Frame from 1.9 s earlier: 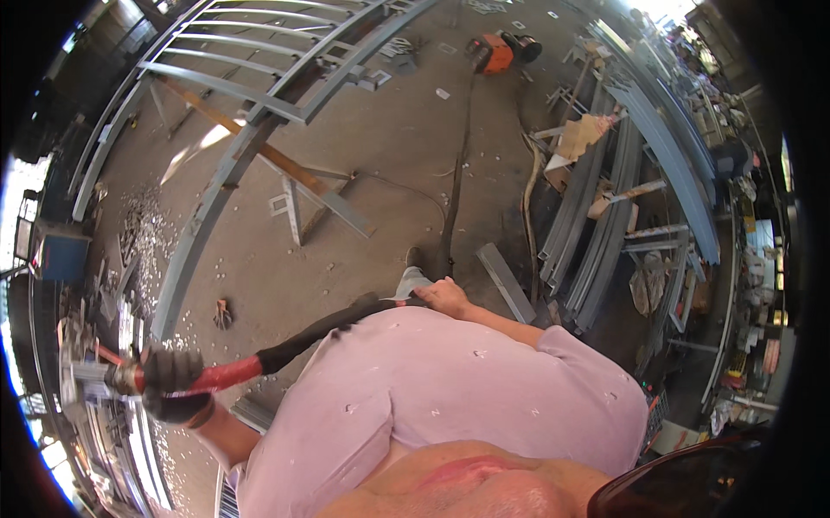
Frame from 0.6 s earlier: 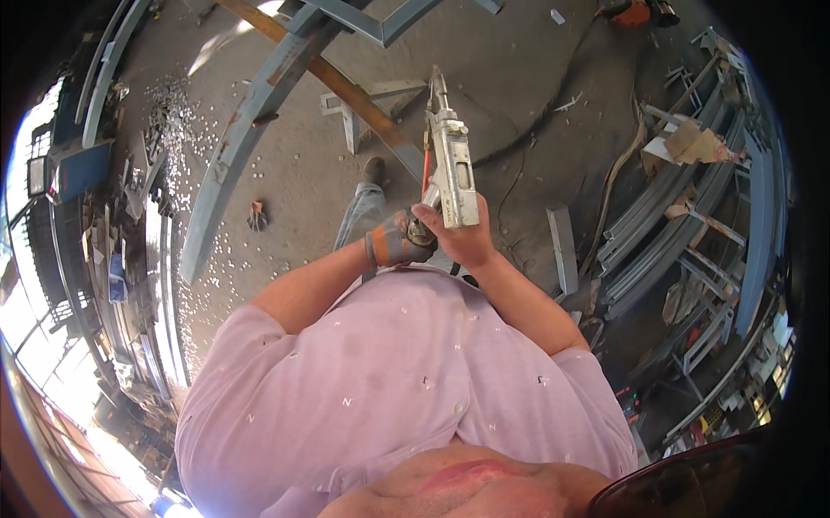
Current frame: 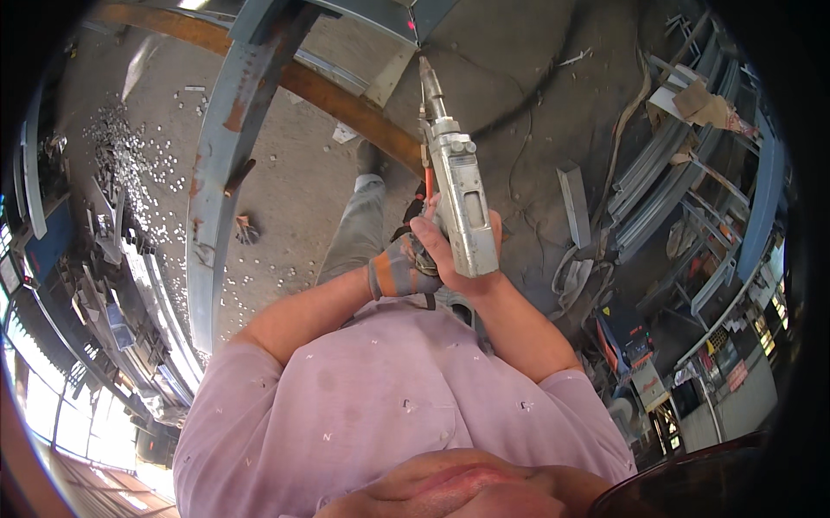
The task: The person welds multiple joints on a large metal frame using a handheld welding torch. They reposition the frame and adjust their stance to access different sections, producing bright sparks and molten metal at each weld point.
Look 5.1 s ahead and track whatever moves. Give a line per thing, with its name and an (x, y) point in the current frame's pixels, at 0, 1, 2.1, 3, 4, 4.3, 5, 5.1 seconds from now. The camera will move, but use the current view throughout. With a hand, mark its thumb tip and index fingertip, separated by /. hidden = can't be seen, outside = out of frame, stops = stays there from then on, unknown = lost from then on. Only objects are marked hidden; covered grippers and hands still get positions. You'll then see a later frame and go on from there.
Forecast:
silver welding torch with red-wrapped cable: (459, 188) (462, 190) (487, 164) (488, 144) (493, 147) (492, 144) (496, 130) (497, 131)
left hand: (446, 276)/(457, 224) (450, 248)/(478, 239) (477, 279)/(495, 257) (481, 274)/(505, 247) (487, 280)/(512, 257) (490, 279)/(515, 254) (502, 293)/(530, 275) (504, 291)/(534, 269)
right hand: (413, 222)/(431, 196) (420, 211)/(436, 182) (435, 185)/(453, 154) (430, 166)/(453, 139) (431, 168)/(456, 143) (430, 165)/(456, 147) (434, 161)/(465, 151) (435, 160)/(465, 149)

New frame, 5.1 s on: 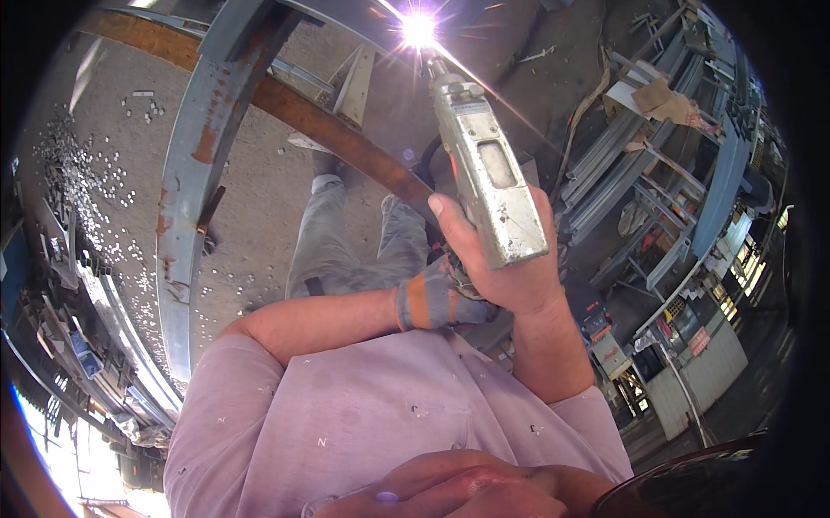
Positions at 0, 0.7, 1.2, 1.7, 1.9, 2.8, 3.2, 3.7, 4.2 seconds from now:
silver welding torch with red-wrapped cable: (486, 159) (498, 171) (505, 179) (509, 186) (511, 188) (512, 201) (512, 207) (506, 207) (504, 214)
left hand: (486, 305)/(511, 281) (491, 308)/(518, 291) (492, 303)/(518, 298) (491, 305)/(516, 297) (492, 309)/(515, 300) (488, 315)/(512, 301) (485, 318)/(506, 304) (481, 322)/(503, 294) (468, 321)/(488, 296)
right hand: (437, 202)/(466, 190) (448, 214)/(467, 183) (452, 221)/(469, 191) (457, 229)/(475, 207) (458, 234)/(477, 219) (463, 244)/(473, 225) (464, 249)/(469, 232) (460, 251)/(468, 232) (457, 256)/(471, 229)

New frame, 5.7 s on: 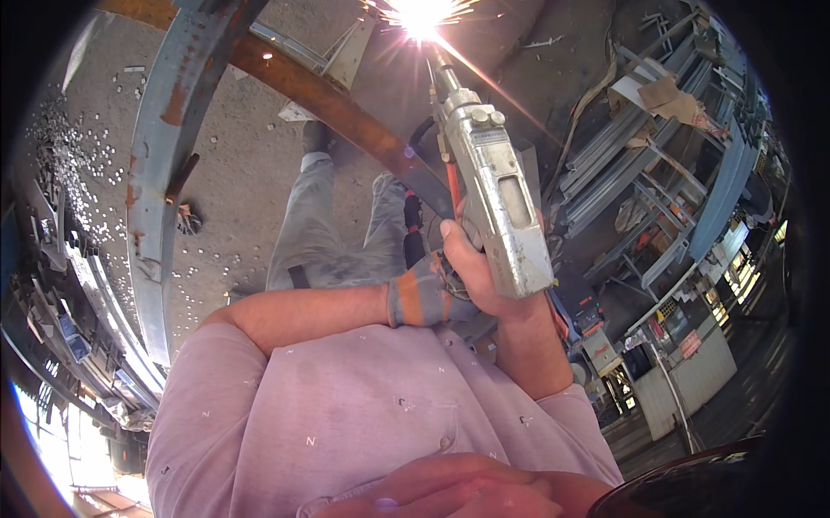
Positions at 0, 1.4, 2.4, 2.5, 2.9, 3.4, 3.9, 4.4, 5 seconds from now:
silver welding torch with red-wrapped cable: (494, 185) (640, 314) (711, 247) (727, 245) hidden hidden hidden hidden hidden
left hand: (473, 295)/(499, 282) (567, 456)/(617, 445) (643, 472)/(664, 482) (638, 393)/(656, 388) (613, 246)/(624, 217) (581, 241)/(572, 223) (635, 297)/(613, 292) unknown
right hand: (447, 233)/(460, 190) (627, 303)/(627, 296) (699, 242)/(698, 230) (718, 238)/(715, 225) (789, 234)/(785, 219) unknown

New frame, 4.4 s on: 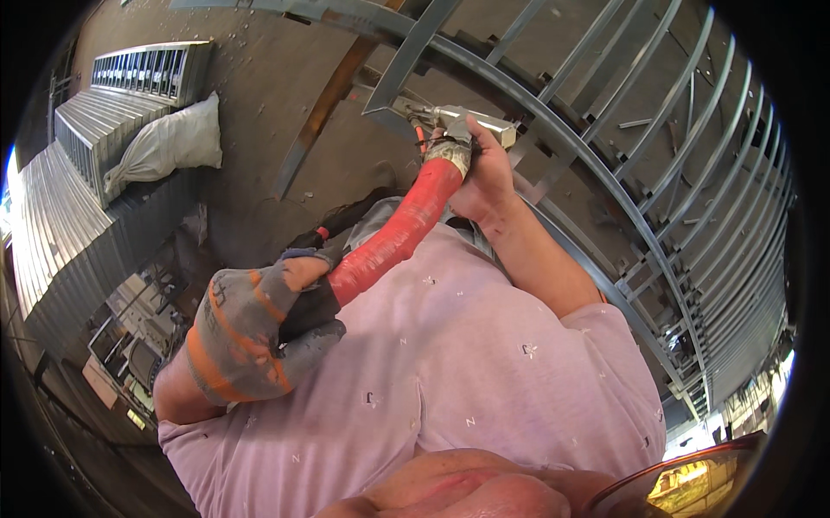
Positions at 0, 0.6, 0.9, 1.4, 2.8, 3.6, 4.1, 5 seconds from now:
silver welding torch with red-wrapped cable: (460, 127) (469, 97) (469, 89) (470, 83) (462, 79) (464, 84) (427, 109) (471, 199)
left hand: (326, 337)/(330, 269) (398, 298)/(408, 190) (409, 278)/(424, 154) (412, 251)/(427, 123) (399, 233)/(411, 111) (375, 282)/(398, 160) (335, 349)/(358, 236) (295, 310)/(299, 290)
right hand: (470, 116)/(439, 122) (468, 108)/(440, 119) (469, 105)/(439, 114) (473, 102)/(439, 111) (478, 102)/(442, 112) (480, 104)/(440, 113) (442, 119)/(407, 138) (426, 213)/(415, 190)

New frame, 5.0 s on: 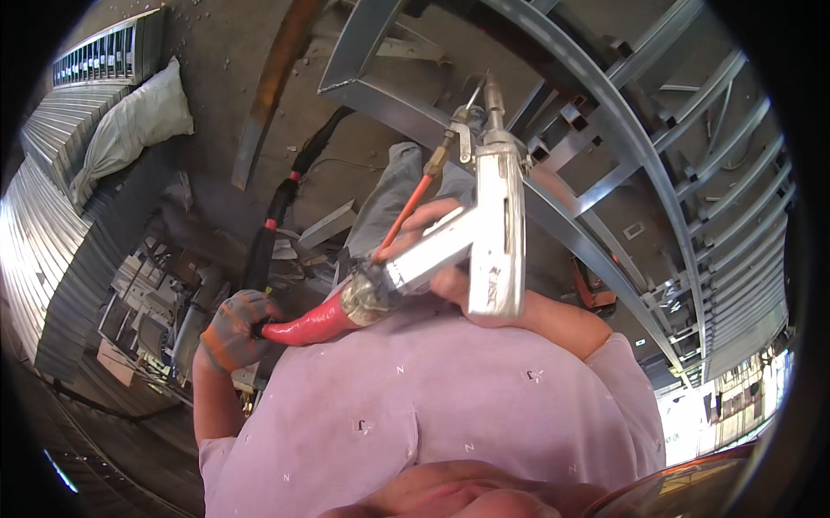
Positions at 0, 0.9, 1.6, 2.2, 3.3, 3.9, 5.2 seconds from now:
silver welding torch with red-wrapped cable: (493, 214) (491, 258) (520, 237) (635, 473) (640, 226) (626, 217) (624, 217)
left hand: (278, 344)/(278, 322) (295, 288)/(300, 274) (329, 244)/(331, 233) (348, 212)/(354, 184) (525, 131)/(537, 122) (518, 124)/(534, 117) (527, 129)/(530, 122)
right hand: (428, 274)/(412, 224) (419, 308)/(400, 240) (396, 353)/(419, 192) (622, 475)/(626, 422) (633, 274)/(625, 235) (622, 265)/(613, 230) (623, 263)/(615, 229)

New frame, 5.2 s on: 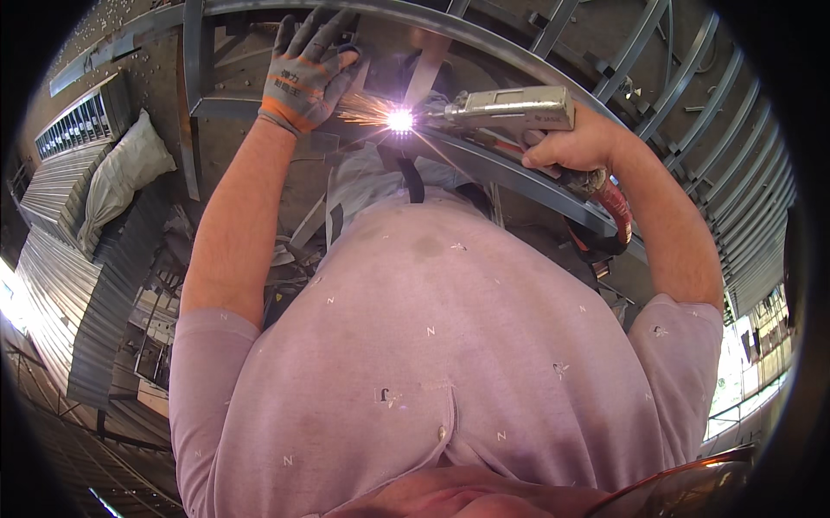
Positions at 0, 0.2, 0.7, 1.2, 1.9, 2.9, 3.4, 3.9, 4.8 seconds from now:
silver welding torch with red-wrapped cable: (511, 110) (512, 112) (516, 113) (521, 116) (528, 104) (459, 89) (458, 89) (459, 90) (469, 96)
left hand: (354, 67)/(353, 60) (353, 67)/(349, 60) (352, 69)/(351, 58) (352, 67)/(354, 55) (341, 66)/(352, 47) (300, 63)/(301, 40) stops
right hand: (528, 160)/(511, 127) (529, 161)/(512, 128) (535, 170)/(516, 134) (539, 166)/(521, 129) (536, 163)/(519, 126) (473, 143)/(459, 119) (476, 144)/(456, 114) (479, 146)/(461, 113) (485, 151)/(467, 115)

